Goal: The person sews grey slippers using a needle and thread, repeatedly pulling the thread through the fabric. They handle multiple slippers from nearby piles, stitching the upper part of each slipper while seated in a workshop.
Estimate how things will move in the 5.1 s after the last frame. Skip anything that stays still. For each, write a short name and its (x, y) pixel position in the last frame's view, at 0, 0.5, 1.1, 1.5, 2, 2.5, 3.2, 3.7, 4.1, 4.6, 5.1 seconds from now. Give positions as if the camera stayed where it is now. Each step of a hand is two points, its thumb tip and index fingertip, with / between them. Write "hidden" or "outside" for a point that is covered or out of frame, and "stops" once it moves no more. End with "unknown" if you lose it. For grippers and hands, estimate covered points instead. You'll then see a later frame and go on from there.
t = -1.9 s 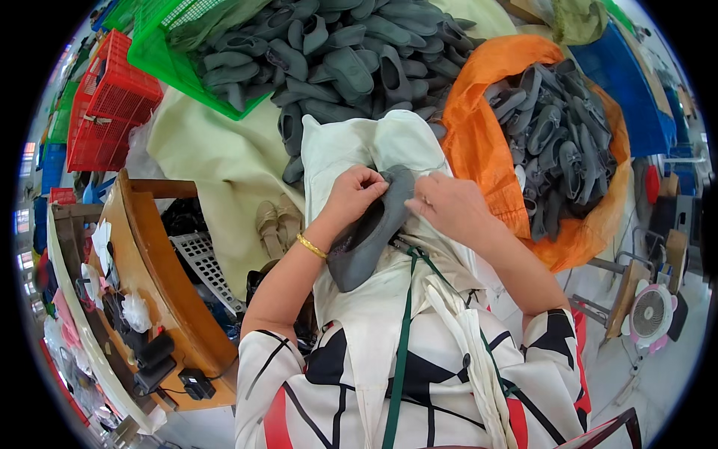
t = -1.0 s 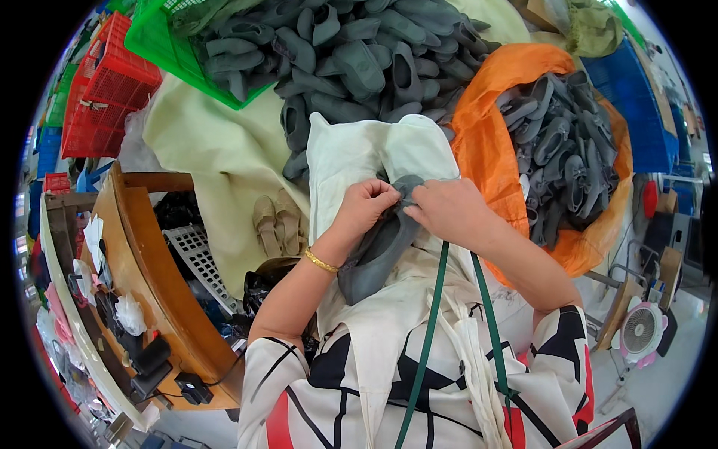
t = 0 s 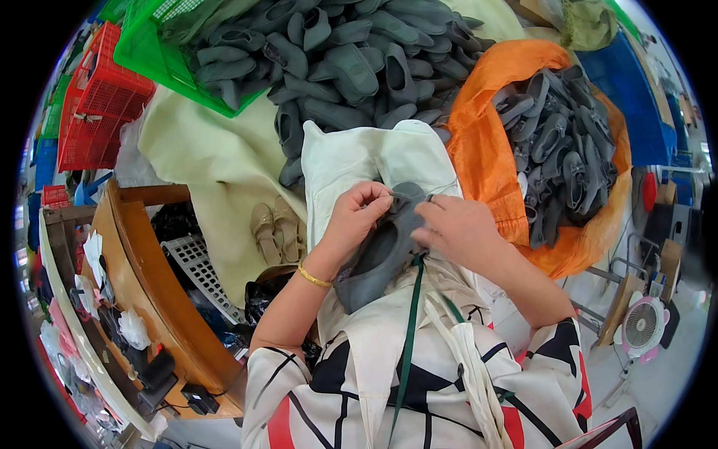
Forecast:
grey slipper with bow: (379, 250) (384, 247) (383, 240) (393, 235) (381, 241) (462, 202) hidden hidden hidden hidden hidden
grey fabric bow: hidden hidden hidden hidden hidden hidden hidden hidden hidden (386, 210) (390, 237)
sewing needle with thread: (426, 200) (459, 212) (576, 223) hidden hidden hidden (474, 191) (443, 189) (436, 196) (403, 205) (404, 233)
left hand: (390, 200)/(390, 203) (400, 222)/(397, 225) (403, 250)/(390, 247) (394, 269)/(401, 261) (389, 261)/(389, 251) (395, 252)/(396, 240) unknown
right hand: (420, 239)/(427, 223) (472, 207)/(469, 209) (593, 228)/(588, 235) (456, 219)/(443, 223) (435, 235)/(439, 241) (514, 215)/(489, 210) (485, 187)/(474, 188) (451, 191)/(444, 193) (444, 196)/(436, 197) (413, 211)/(412, 202) (411, 237)/(413, 230)

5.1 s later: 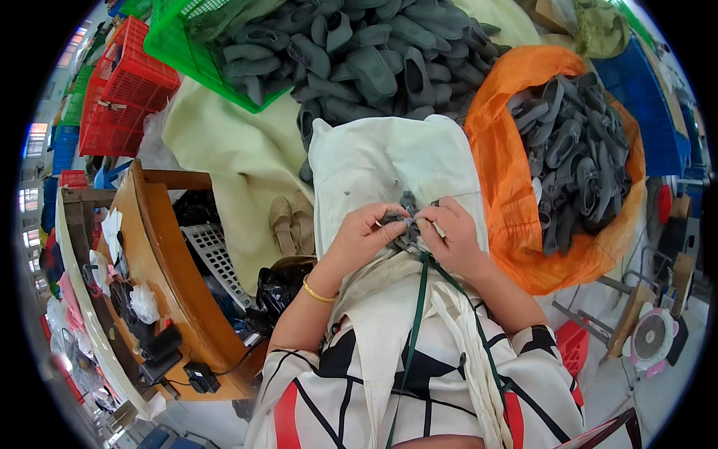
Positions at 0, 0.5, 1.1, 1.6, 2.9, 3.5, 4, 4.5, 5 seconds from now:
grey fabric bow: (401, 223) (400, 236) (400, 244) (396, 249) (400, 251) (407, 242) (376, 226) (375, 214) (428, 178)
sewing needle with thread: (414, 219) (414, 231) (409, 239) (406, 244) (406, 243) (398, 280) (556, 176) (438, 202) (445, 173)
left hand: (402, 228)/(405, 216) (398, 242)/(401, 230) (386, 245)/(393, 234) (392, 251)/(395, 241) (399, 258)/(402, 247) (401, 248)/(402, 237) (373, 227)/(376, 214) (384, 214)/(385, 208) (375, 183)/(380, 176)
right hand: (421, 224)/(422, 217) (423, 239)/(422, 231) (425, 245)/(420, 241) (423, 250)/(414, 246) (411, 253)/(409, 240) (405, 283)/(398, 277) (565, 172)/(562, 191) (442, 215)/(443, 200) (446, 172)/(444, 174)

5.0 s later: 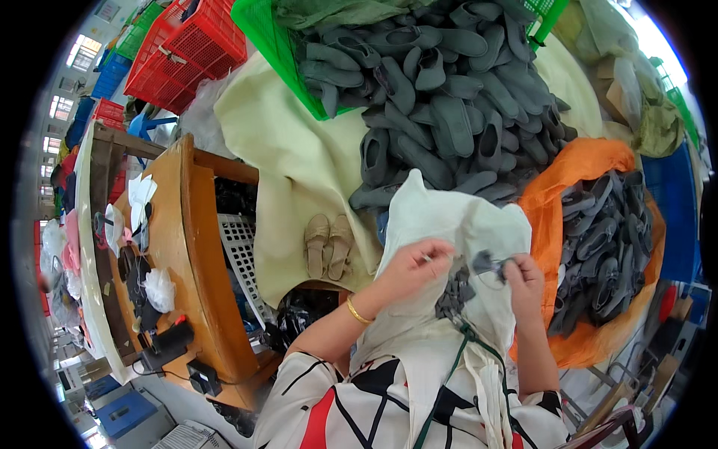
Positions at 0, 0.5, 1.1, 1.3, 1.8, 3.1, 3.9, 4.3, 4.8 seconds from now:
grey slipper: (374, 156) (374, 147) (374, 168) (406, 215) (411, 258) (432, 287) stops
grey fabric bow: (489, 265) (502, 244) (503, 233) (507, 237) (483, 254) (433, 304) stops
sewing needle with thread: (505, 265) (514, 251) (514, 242) (516, 248) (495, 262) (450, 288) (449, 294) (448, 294) (447, 288)
left hand: (445, 259)/(450, 253) (390, 166)/(380, 156) (370, 184)/(369, 181) (378, 260)/(374, 250) (424, 268)/(415, 262) (441, 283)/(434, 276) (442, 290)/(439, 286) (436, 286)/(432, 288) (441, 290)/(440, 292)
right hand: (507, 265)/(504, 266) (518, 251)/(517, 255) (517, 240)/(513, 244) (521, 246)/(516, 248) (498, 262)/(494, 262) (458, 300)/(454, 295) (454, 301)/(454, 300) (454, 303)/(452, 296) (452, 296)/(455, 290)

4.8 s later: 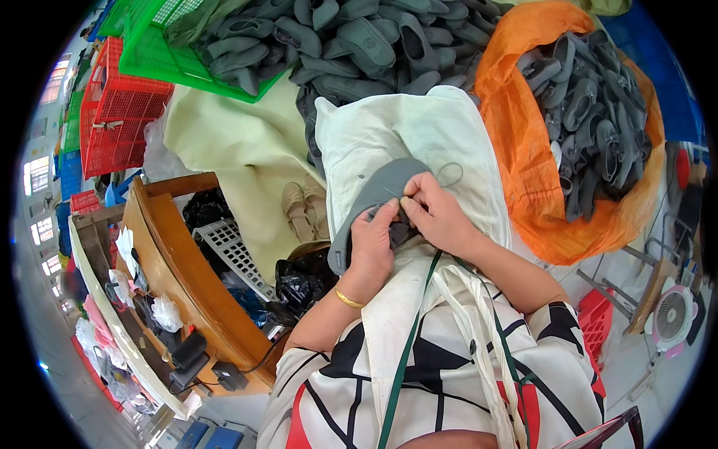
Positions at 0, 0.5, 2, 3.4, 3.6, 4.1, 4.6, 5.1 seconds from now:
grey slipper: (374, 205) (363, 197) (404, 174) stops
grey fabric bow: (395, 223) (409, 213) (405, 197) (411, 199) (417, 202) stops
sewing needle with thread: (398, 198) (428, 178) (493, 178) (417, 205) (421, 207) (422, 207) (424, 207) (416, 197)
left hand: (392, 202)/(394, 205) (415, 206)/(412, 206) (398, 200)/(406, 204) (399, 200)/(404, 202) (411, 208)/(411, 205) (413, 207)/(415, 206) (411, 207)/(414, 205) (421, 211)/(423, 212)
right hand: (408, 204)/(409, 196) (432, 172)/(431, 175) (507, 166)/(504, 161) (428, 213)/(423, 211) (426, 211)/(421, 211) (426, 210)/(418, 209) (429, 211)/(422, 210) (418, 205)/(414, 192)

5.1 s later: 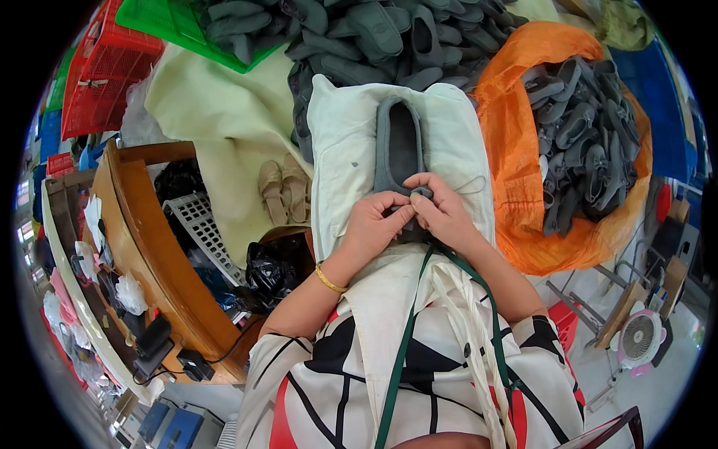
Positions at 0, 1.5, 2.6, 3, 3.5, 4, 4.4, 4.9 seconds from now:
grey slipper: (401, 164) (400, 177) stops
grey fabric bow: (415, 199) (408, 228) (402, 228) (395, 230) (399, 229) (406, 224) (407, 226) (399, 225)
sewing needle with thread: (409, 193) (461, 179) (401, 218) (390, 214) (388, 218) (459, 167) (465, 163) (406, 223)
left hand: (413, 208)/(414, 209) (393, 230)/(400, 219) (387, 237)/(398, 228) (388, 241)/(399, 230) (392, 241)/(399, 231) (396, 231)/(397, 220) (397, 230)/(394, 219) (394, 230)/(388, 220)
right hand: (412, 202)/(407, 188) (468, 189)/(461, 183) (416, 223)/(408, 216) (398, 214)/(396, 208) (393, 217)/(394, 214) (486, 129)/(488, 144) (478, 152)/(472, 148) (417, 231)/(417, 228)

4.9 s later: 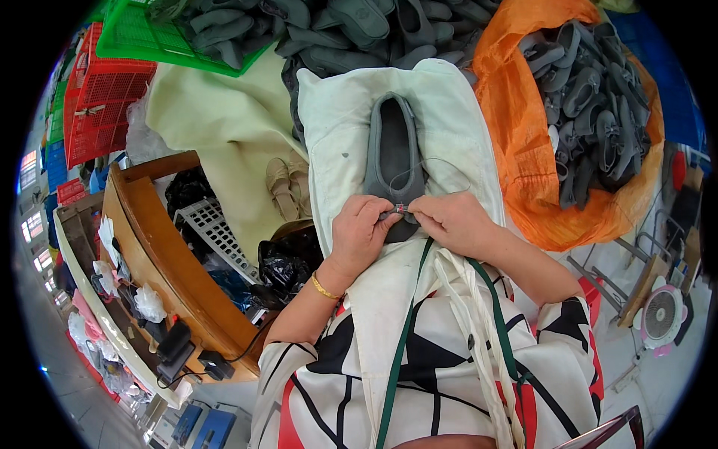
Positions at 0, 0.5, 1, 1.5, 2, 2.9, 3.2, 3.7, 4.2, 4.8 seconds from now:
sewing needle with thread: (406, 209) (405, 209) (401, 206) (395, 199) (386, 199) (507, 95) (468, 124) (400, 179) (408, 156) (392, 115)
right hand: (419, 216)/(418, 212) (420, 219)/(419, 214) (409, 215)/(415, 210) (402, 200)/(404, 193) (394, 198)/(402, 194) (564, 70)/(558, 82) (482, 138)/(479, 129) (417, 201)/(413, 192) (419, 158)/(421, 156) (404, 111)/(413, 130)

